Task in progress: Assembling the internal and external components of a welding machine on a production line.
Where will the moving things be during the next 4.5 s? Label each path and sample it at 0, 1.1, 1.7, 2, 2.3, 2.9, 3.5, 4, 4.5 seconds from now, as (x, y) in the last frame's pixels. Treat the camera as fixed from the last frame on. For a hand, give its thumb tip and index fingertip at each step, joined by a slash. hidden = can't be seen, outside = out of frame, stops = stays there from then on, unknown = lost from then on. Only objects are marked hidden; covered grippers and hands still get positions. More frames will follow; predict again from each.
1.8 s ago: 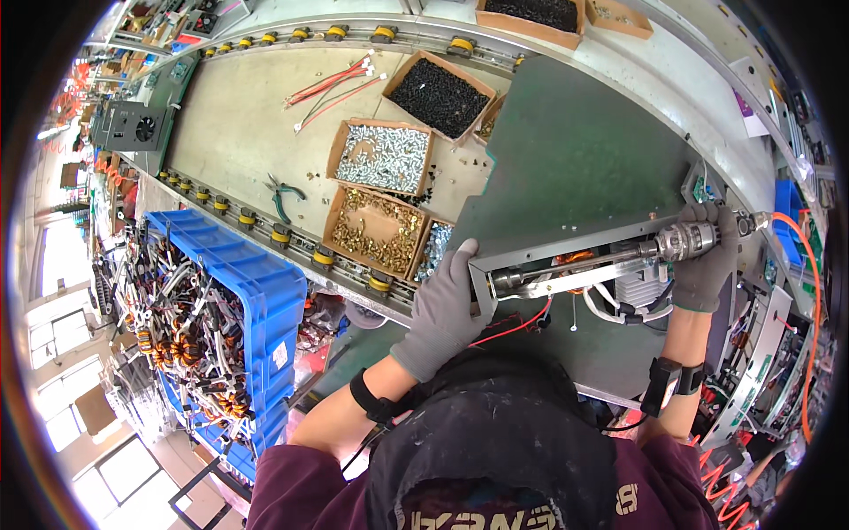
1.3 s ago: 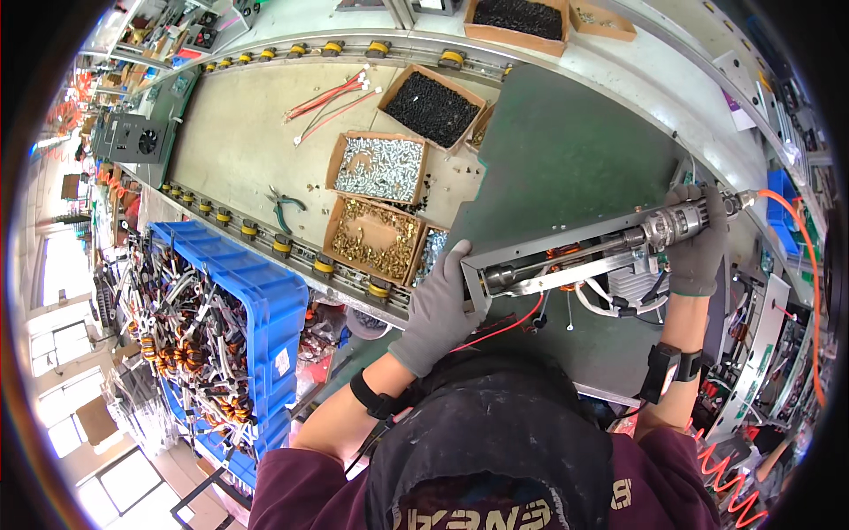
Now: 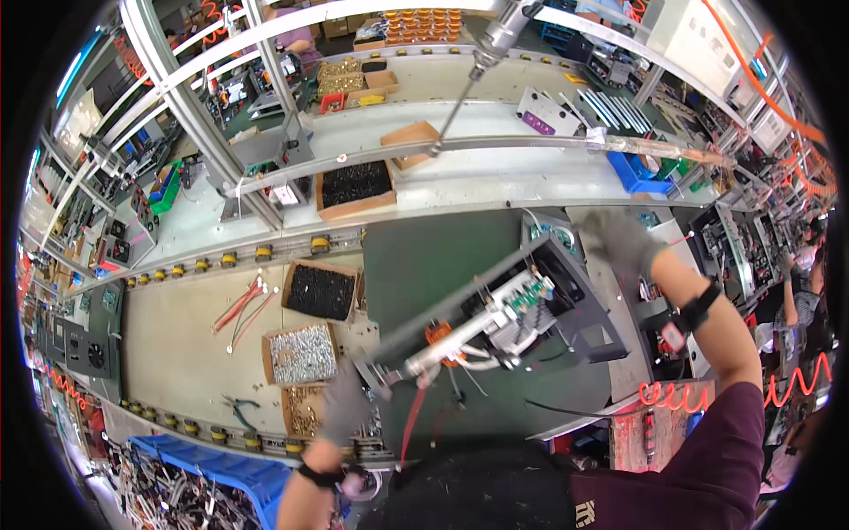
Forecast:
dark grey welder chassis: (491, 322) (456, 407) stops
silver plate with green circuit board: hidden hidden outside outside outside outside outside outside (351, 323)
left hand: (384, 383)/(352, 350) (420, 524)/(401, 520) outside outside outside outside unknown
right hand: (593, 241)/(580, 218) (514, 449)/(497, 444) (375, 511)/(361, 508) outside outside/(405, 521) outside outside outside (536, 408)/(534, 412)

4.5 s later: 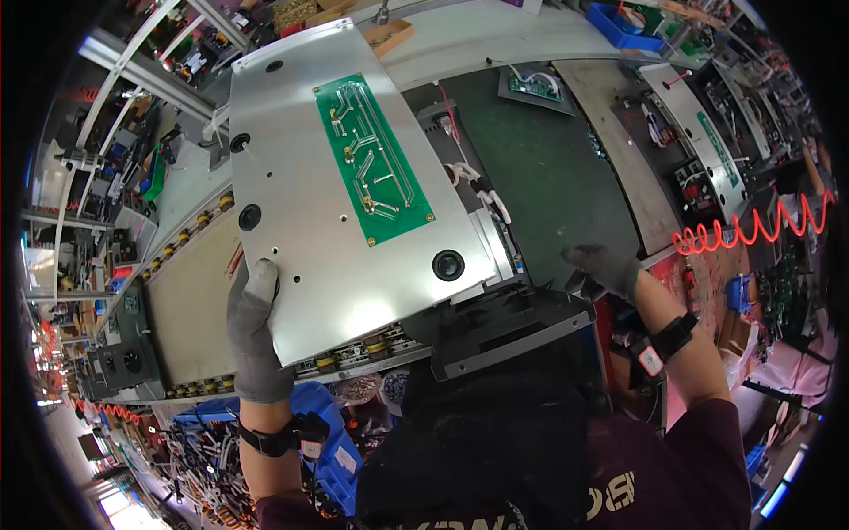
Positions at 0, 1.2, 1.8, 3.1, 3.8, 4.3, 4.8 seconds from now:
silver plate with green circuit board: (338, 185) (451, 151) (440, 203) (438, 217) (454, 213) stops
red pneumatic screwdriver: hidden hidden hidden hidden (691, 287) (685, 295) (626, 372)
black cable with white connector: hidden (543, 192) (579, 236) (548, 268) stops
left hand: (264, 264)/(284, 233) (412, 217)/(417, 207) (434, 269)/(436, 251) (384, 300)/(384, 303) (313, 319)/(313, 313) (438, 422)/(435, 411) (509, 388)/(523, 378)
right hand: (564, 253)/(564, 262) (543, 205)/(530, 189) (604, 178)/(594, 176) (519, 226)/(508, 187) (695, 312)/(699, 297) (685, 297)/(678, 288) (622, 399)/(625, 363)

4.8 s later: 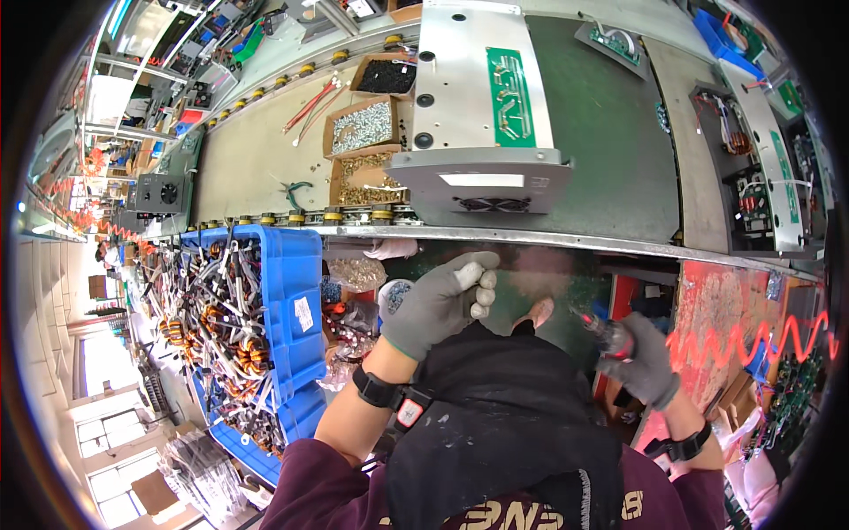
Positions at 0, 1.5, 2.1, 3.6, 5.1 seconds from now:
dark grey welder chassis: (478, 152) (481, 166) (479, 177) (513, 150) (513, 150)
silver plate with green circuit board: (475, 82) (464, 83) (464, 88) (506, 82) (522, 83)
red pneumatic screwdriver: (614, 341) (582, 118) (583, 110) (466, 296) (482, 341)
left hand: (469, 260)/(492, 265) (430, 180)/(419, 190) (429, 190)/(425, 200) (465, 175)/(462, 183) (491, 246)/(502, 260)
right hand: (597, 369)/(616, 329) (574, 81)/(562, 103) (585, 75)/(564, 91) (433, 290)/(475, 277) (452, 340)/(483, 322)

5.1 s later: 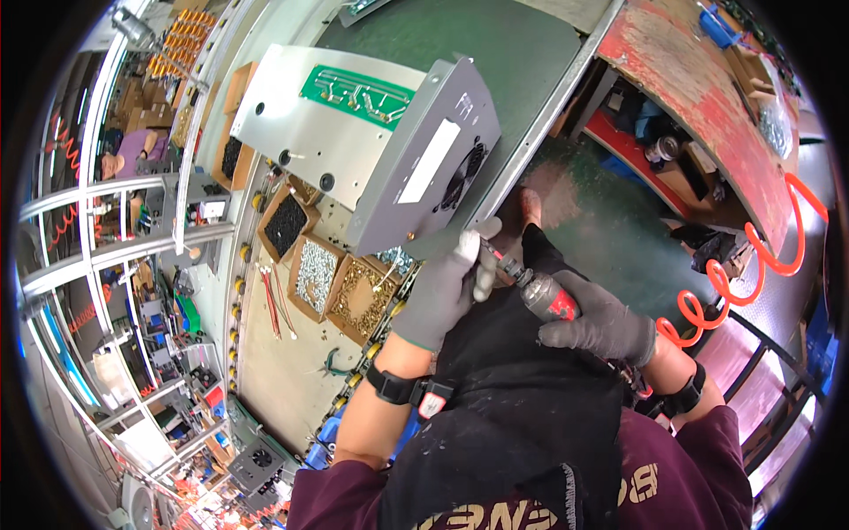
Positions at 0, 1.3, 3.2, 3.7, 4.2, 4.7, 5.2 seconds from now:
dark grey welder chassis: (398, 159) (398, 159) (480, 119) (491, 90) stops
silver plate with green circuit board: (332, 119) (338, 117) (378, 50) stops
red pneumatic screwdriver: (560, 305) (590, 169) hidden hidden hidden hidden hidden
green work pallet: (491, 66) (491, 66) (440, 97) (425, 94) stops
left hand: (473, 239)/(496, 235) (439, 126)/(450, 91) (412, 169)/(399, 162) (328, 259)/(328, 259) (384, 209)/(382, 205) (382, 182)/(385, 179) (365, 167)/(366, 162)
right hand: (538, 336)/(544, 292) (572, 194)/(578, 152) unknown

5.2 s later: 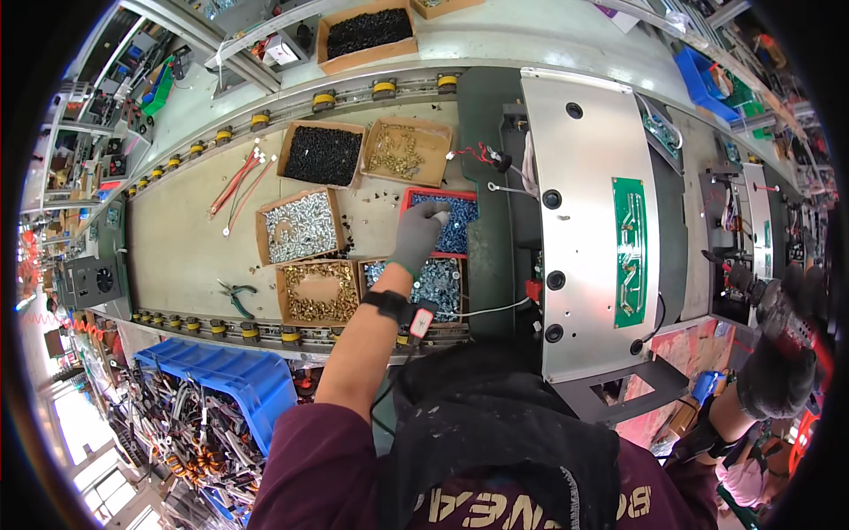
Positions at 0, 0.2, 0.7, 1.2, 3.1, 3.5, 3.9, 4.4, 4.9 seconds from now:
red pneumatic screwdriver: (793, 331) (775, 333) (756, 330) (762, 318) (678, 269) (667, 262) (654, 264) (694, 321) (679, 365)
left hand: (444, 217)/(448, 211) (471, 234)/(479, 228) (583, 279)/(592, 278) (569, 308)/(591, 268) (558, 276)/(530, 295) (523, 272)/(526, 269) (500, 265)/(510, 257) (529, 249)/(554, 264) (526, 265)/(520, 295)
right hand: (809, 361)/(819, 288) (788, 361)/(807, 282) (733, 365)/(764, 285) (742, 363)/(771, 268) (640, 290)/(645, 228) (614, 273)/(626, 250) (594, 280)/(603, 256) (672, 349)/(693, 266) (648, 398)/(663, 343)

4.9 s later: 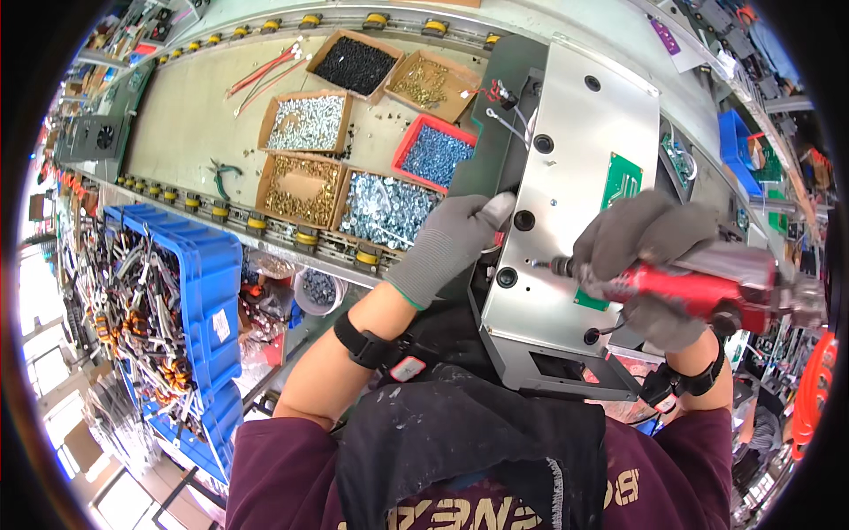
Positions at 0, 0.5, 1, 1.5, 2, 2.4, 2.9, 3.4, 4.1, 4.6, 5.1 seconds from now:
silver plate with green circuit board: (584, 192) (584, 192) (584, 192) (575, 201) (575, 201) (590, 210) stops
red pneumatic screwdriver: (670, 285) (622, 320) (622, 340) (688, 356) (611, 385) hidden hidden hidden hidden hidden hidden
green work pallet: (531, 166) (531, 166) (531, 166) (583, 215) (546, 202) stops
white wire with connector: (408, 232) (408, 232) (408, 232) (408, 232) (408, 232) (408, 232) (467, 245) (510, 229) (488, 245) (497, 241) hidden
left hand: (514, 198)/(497, 234) (512, 252)/(495, 263) (504, 236)/(492, 252) (520, 243)/(505, 228) (517, 249)/(510, 228) (439, 223)/(448, 208) (419, 267)/(437, 274) (505, 232)/(511, 230) (530, 243)/(539, 248) (499, 243)/(521, 232) (582, 66)/(588, 74)
right hand: (627, 325)/(653, 251) (562, 343)/(568, 314) (566, 371)/(566, 330) (665, 355)/(679, 340) (603, 387)/(624, 395) (677, 395)/(684, 387) (746, 234)/(746, 198) (575, 153)/(571, 139) (552, 202)/(556, 172) (551, 258)/(542, 251) (590, 196)/(609, 165)

